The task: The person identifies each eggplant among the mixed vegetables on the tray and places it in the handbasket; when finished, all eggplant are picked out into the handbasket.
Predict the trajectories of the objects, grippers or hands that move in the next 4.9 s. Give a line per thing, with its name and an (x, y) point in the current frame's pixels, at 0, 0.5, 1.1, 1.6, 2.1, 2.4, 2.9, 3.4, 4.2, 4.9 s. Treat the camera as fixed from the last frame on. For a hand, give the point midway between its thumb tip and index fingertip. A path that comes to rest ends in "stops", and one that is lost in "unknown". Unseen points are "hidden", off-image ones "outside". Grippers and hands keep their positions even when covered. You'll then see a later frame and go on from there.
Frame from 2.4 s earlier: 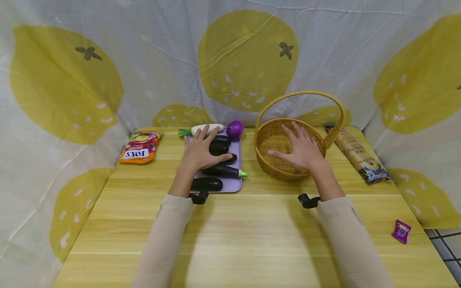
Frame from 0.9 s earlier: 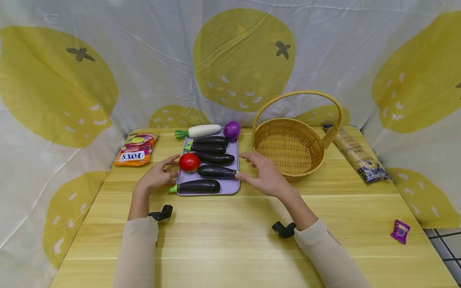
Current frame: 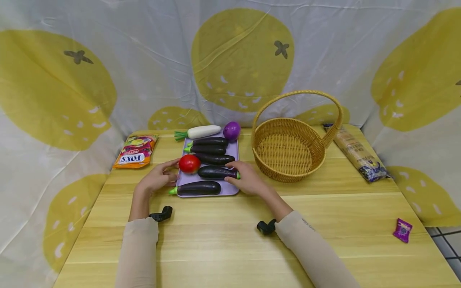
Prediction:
dark purple eggplant with green stem: (218, 173) (219, 173) (227, 164) (258, 154) (283, 148) (286, 144) (282, 140) stops
right hand: (220, 172) (219, 172) (230, 164) (261, 156) (285, 150) (288, 144) (284, 140) (283, 139) (280, 136) (249, 155)

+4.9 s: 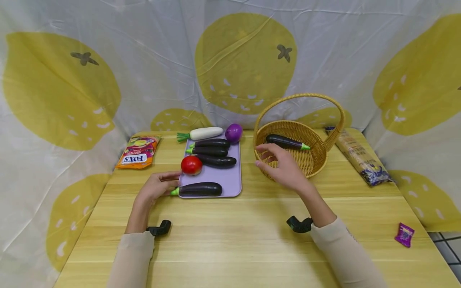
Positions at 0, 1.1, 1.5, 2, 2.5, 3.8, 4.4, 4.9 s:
dark purple eggplant with green stem: (198, 190) (198, 190) (198, 190) (198, 189) (199, 189) (254, 157) (283, 147) (284, 147)
right hand: (251, 157) (210, 182) (207, 185) (203, 186) (201, 187) (259, 157) (287, 147) (288, 146)

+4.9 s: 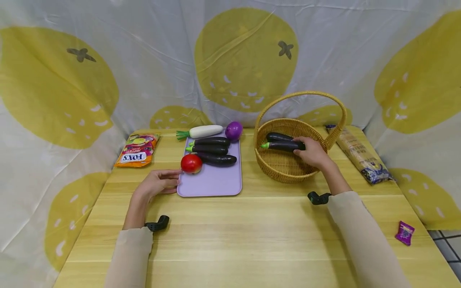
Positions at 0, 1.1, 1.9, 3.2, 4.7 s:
right hand: (289, 145) (286, 145) (251, 153) (220, 159) (217, 160)

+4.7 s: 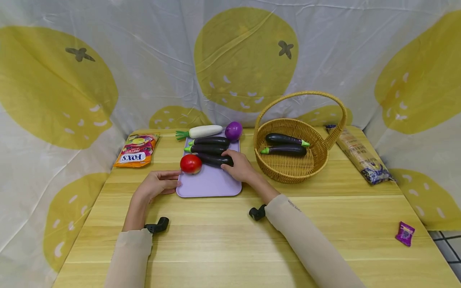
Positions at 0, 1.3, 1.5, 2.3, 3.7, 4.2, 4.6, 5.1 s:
long dark purple eggplant with dark stem: (214, 160) (226, 152) (241, 148) (292, 147) (285, 157) stops
right hand: (216, 160) (233, 152) (248, 150) (298, 149) (287, 154) (286, 147) (272, 150) (235, 157)

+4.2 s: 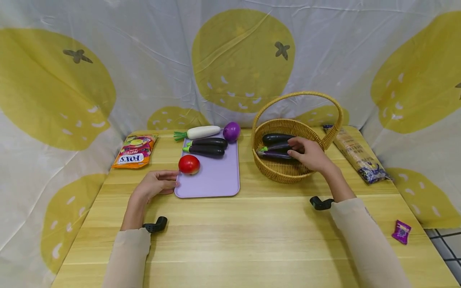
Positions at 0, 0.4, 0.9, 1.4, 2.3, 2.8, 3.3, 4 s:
right hand: (284, 147) (270, 150) (233, 157) (215, 157) (213, 150) (208, 150) (209, 150) (218, 148)

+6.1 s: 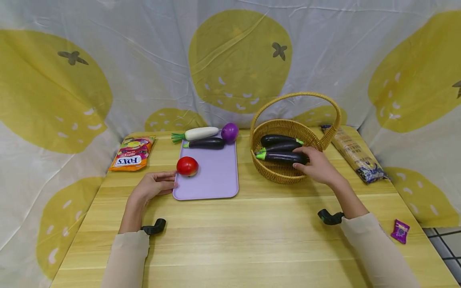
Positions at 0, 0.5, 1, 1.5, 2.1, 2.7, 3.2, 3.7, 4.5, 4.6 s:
dark purple eggplant with green stem: (283, 157) (282, 162) (283, 170) stops
right hand: (289, 158) (288, 162) (288, 160) (279, 155) (246, 157) (217, 155) (214, 147) (214, 143) stops

